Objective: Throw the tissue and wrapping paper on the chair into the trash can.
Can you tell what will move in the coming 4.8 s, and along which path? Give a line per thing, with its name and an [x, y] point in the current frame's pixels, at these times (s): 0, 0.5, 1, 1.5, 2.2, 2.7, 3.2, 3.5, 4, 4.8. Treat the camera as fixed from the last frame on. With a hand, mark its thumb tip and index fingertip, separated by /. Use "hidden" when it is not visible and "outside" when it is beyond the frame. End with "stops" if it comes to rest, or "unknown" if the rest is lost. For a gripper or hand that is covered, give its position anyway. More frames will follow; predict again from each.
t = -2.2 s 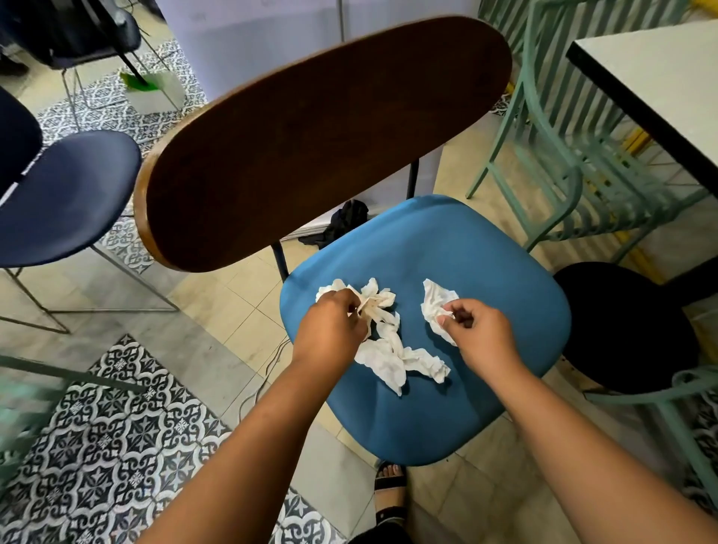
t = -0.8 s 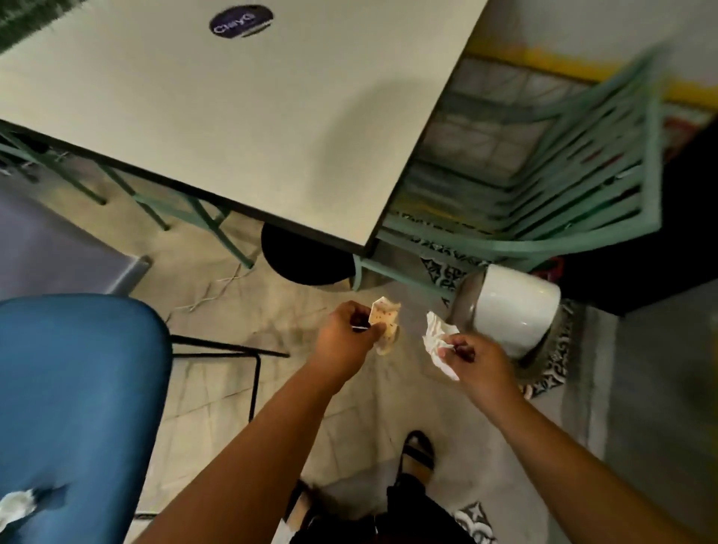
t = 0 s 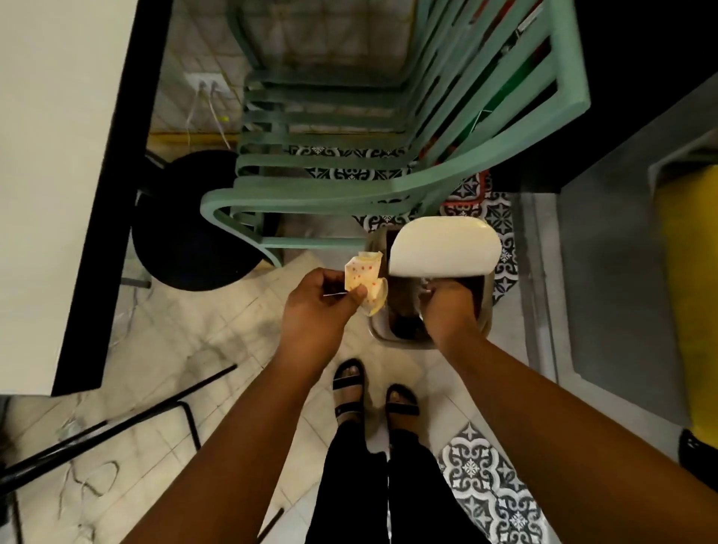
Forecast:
dotted wrapping paper: [366, 279] [372, 312] [438, 313] hidden hidden hidden hidden hidden hidden hidden
white trash can swing lid: [444, 247] [443, 246] [437, 244] [412, 241] [432, 270] stops
left hand: [362, 286]/[353, 277] [366, 322]/[360, 311] [437, 315]/[432, 304] [436, 313]/[429, 284] [381, 302]/[371, 331] outside outside outside outside outside
right hand: [437, 290]/[439, 284] [420, 307]/[423, 300] [469, 339]/[468, 332] [498, 351]/[498, 346] [400, 334]/[401, 318] outside outside outside outside outside

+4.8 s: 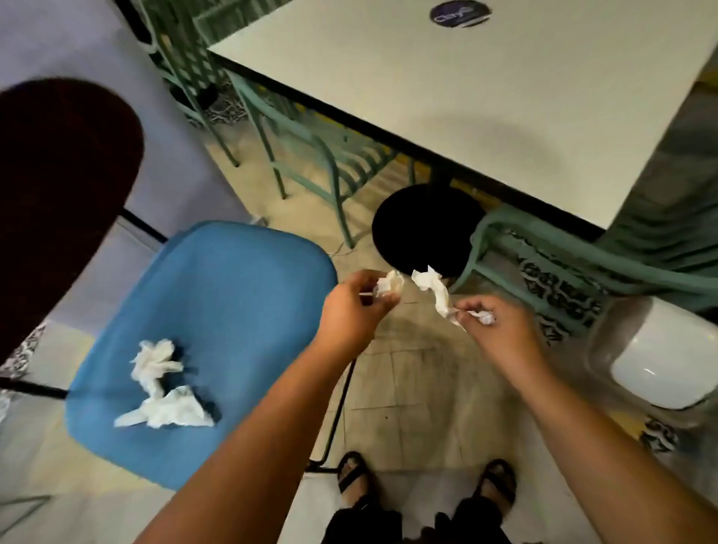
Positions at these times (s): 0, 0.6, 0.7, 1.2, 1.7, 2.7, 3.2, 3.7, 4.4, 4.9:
twisted white tissue: [440, 295] [703, 377] [691, 378] hidden hidden hidden hidden hidden hidden hidden
small balled white tissue: [389, 285] [643, 326] [645, 335] [630, 338] [663, 390] hidden hidden hidden hidden hidden
long crumpled white tissue: [153, 367] [153, 367] [153, 367] [153, 367] [153, 367] [153, 367] [153, 367] [153, 367] [171, 366] [201, 339]
wide crumpled white tissue: [178, 409] [178, 409] [178, 409] [178, 409] [178, 409] [178, 409] [178, 409] [178, 409] [178, 409] [210, 405]
white trash can swing lid: [666, 353] [666, 353] [666, 353] [685, 349] [673, 347] stops
left hand: [397, 292]/[389, 279] [678, 336]/[656, 321] [678, 342]/[659, 328] [661, 341]/[646, 323] [690, 390]/[682, 380] [683, 388]/[667, 383] [538, 305]/[520, 309] [190, 367]/[194, 367] [94, 411]/[102, 409] [208, 399]/[194, 380]
right hand: [455, 314]/[455, 309] outside outside/[717, 393] [652, 384]/[649, 384] [712, 397]/[702, 392] outside [558, 328]/[554, 319] [265, 373]/[263, 352] [183, 356]/[168, 353] [212, 328]/[211, 332]

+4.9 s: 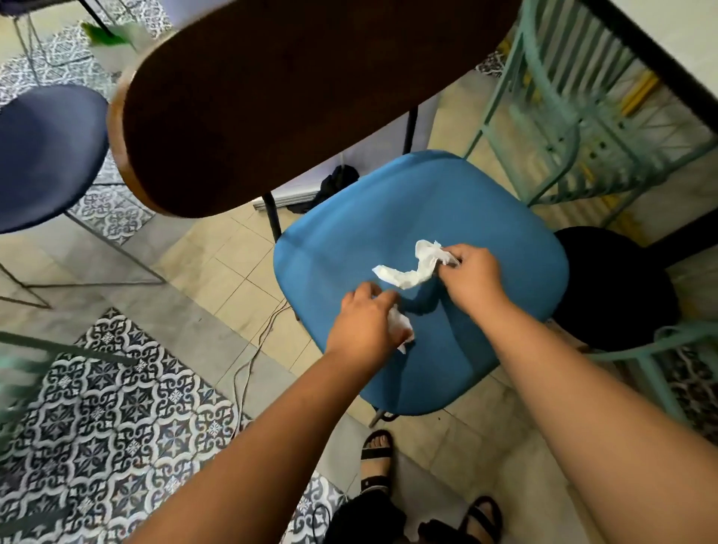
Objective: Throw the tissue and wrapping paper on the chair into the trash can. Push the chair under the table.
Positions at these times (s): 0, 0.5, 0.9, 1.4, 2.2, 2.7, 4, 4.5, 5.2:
long crumpled white tissue: [421, 265] [559, 306] outside outside hidden hidden hidden hidden hidden
wide crumpled white tissue: [399, 328] [483, 303] [699, 429] outside outside hidden hidden hidden hidden
left hand: [408, 323]/[398, 296] [495, 299]/[478, 270] outside/[692, 409] outside outside outside outside outside/[707, 422] [435, 212]/[434, 139]
right hand: [437, 262]/[432, 265] [581, 322]/[576, 321] outside outside outside outside outside outside [417, 273]/[464, 209]

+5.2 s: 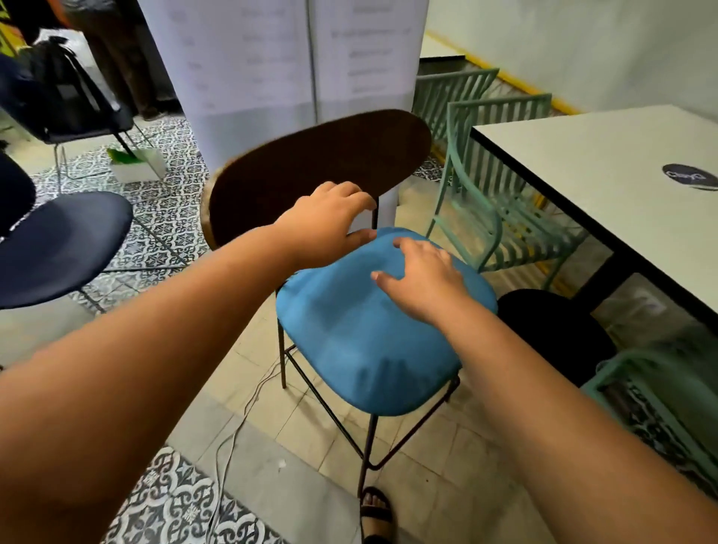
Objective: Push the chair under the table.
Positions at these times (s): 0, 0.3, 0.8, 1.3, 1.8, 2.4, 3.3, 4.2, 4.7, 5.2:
blue chair with wooden backrest: [353, 292] [353, 292] [353, 292] [353, 292] [401, 295] [423, 312] [435, 313] [467, 328] [462, 327] [501, 297]
left hand: [378, 230]/[375, 200] [359, 178]/[364, 157] [295, 107]/[315, 102] [282, 111]/[323, 113] [293, 136]/[326, 135] [295, 141]/[331, 139] [335, 169]/[356, 157] [373, 190]/[374, 170] [372, 194]/[373, 177] [428, 155]/[432, 148]
right hand: [374, 267]/[397, 236] [356, 220]/[376, 200] [292, 165]/[318, 157] [265, 131]/[303, 145] [255, 139]/[291, 153] [262, 159]/[276, 154] [331, 196]/[355, 211] [417, 261]/[456, 280] [429, 259]/[465, 283] [482, 211]/[514, 220]

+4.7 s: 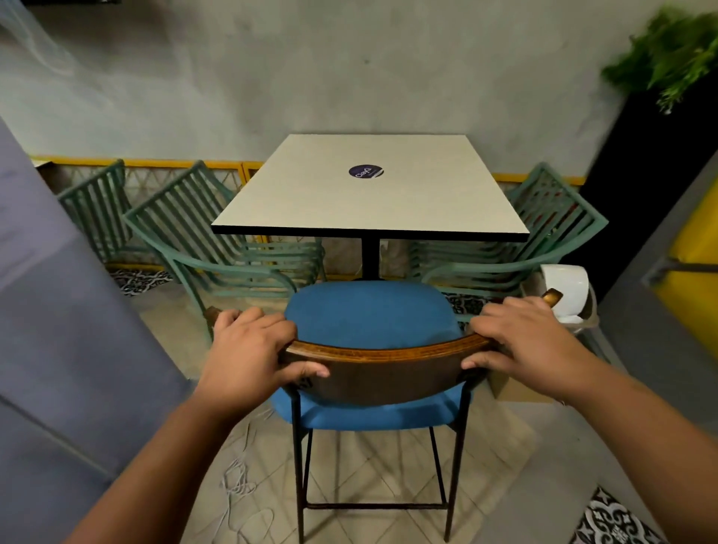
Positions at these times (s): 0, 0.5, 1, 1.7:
blue chair with wooden backrest: [376, 370] [349, 314] [357, 292] [354, 289]
left hand: [328, 369]/[285, 353] [290, 283]/[265, 272] [307, 245]/[281, 239] [306, 242]/[279, 237]
right hand: [460, 361]/[483, 346] [393, 287]/[412, 274] [397, 250]/[413, 237] [384, 239]/[408, 241]

